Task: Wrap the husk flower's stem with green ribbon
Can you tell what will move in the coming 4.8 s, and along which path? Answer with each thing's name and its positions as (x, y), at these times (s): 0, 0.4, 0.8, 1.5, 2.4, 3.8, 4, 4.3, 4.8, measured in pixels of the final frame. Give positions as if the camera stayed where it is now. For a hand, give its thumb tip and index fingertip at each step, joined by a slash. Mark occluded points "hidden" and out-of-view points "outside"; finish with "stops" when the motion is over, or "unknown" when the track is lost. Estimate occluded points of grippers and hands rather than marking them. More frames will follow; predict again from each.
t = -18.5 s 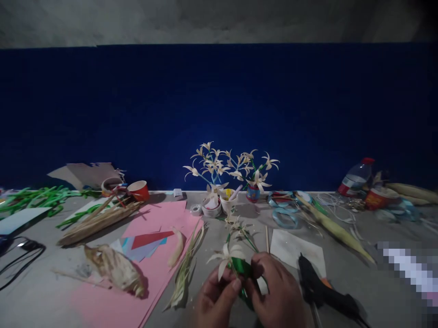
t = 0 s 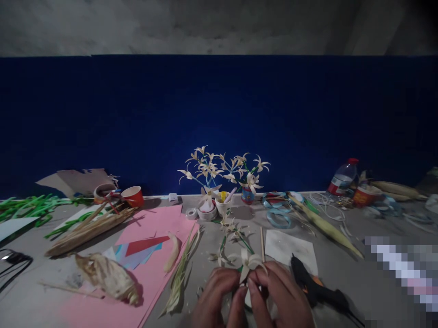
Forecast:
cream corn husk flower: (246, 266) (242, 265) (241, 263) (239, 265) (239, 264) (239, 274) (240, 270) (238, 267) (236, 267)
left hand: (240, 291)/(245, 282) (240, 278)/(238, 276) (241, 277)/(238, 273) (241, 278)/(240, 276) (239, 275)/(229, 269) (240, 279)/(234, 287) (239, 282)/(231, 273) (237, 281)/(227, 270) (239, 281)/(226, 269)
right hand: (255, 283)/(249, 281) (253, 284)/(247, 286) (252, 277)/(247, 273) (247, 276)/(245, 278) (249, 275)/(245, 276) (243, 279)/(248, 294) (243, 276)/(245, 287) (243, 277)/(240, 280) (245, 276)/(240, 282)

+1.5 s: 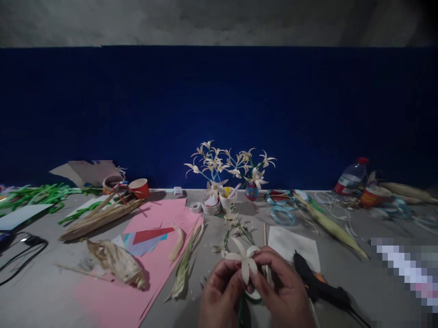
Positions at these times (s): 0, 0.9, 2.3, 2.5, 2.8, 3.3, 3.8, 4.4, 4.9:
left hand: (247, 270)/(245, 268) (246, 267)/(235, 261) (246, 272)/(239, 278) (245, 274)/(236, 266) (243, 273)/(233, 263) (246, 272)/(232, 261) unknown
right hand: (252, 269)/(251, 270) (254, 268)/(251, 269) (249, 272)/(254, 286) (249, 268)/(251, 279) (249, 269)/(246, 272) (251, 269)/(246, 274) (251, 268)/(252, 281) (253, 267)/(255, 279) (252, 266)/(253, 277)

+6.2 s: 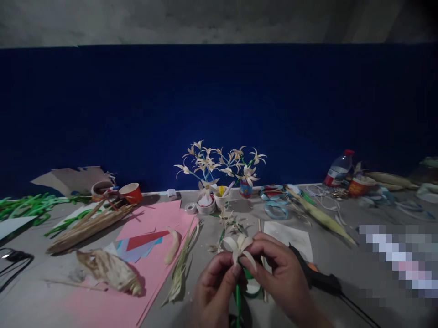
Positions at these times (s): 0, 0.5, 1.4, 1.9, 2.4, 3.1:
cream corn husk flower: (240, 250) (242, 251) (242, 252) (253, 242) (254, 237) (246, 248)
left hand: (240, 264)/(240, 265) (242, 268)/(244, 270) (238, 264)/(235, 259) (197, 248)/(191, 266) (153, 247)/(150, 253) (240, 257)/(240, 261)
right hand: (244, 254)/(246, 268) (246, 256)/(252, 271) (249, 258)/(256, 272) (251, 250)/(260, 260) (251, 245)/(256, 250) (247, 253)/(252, 263)

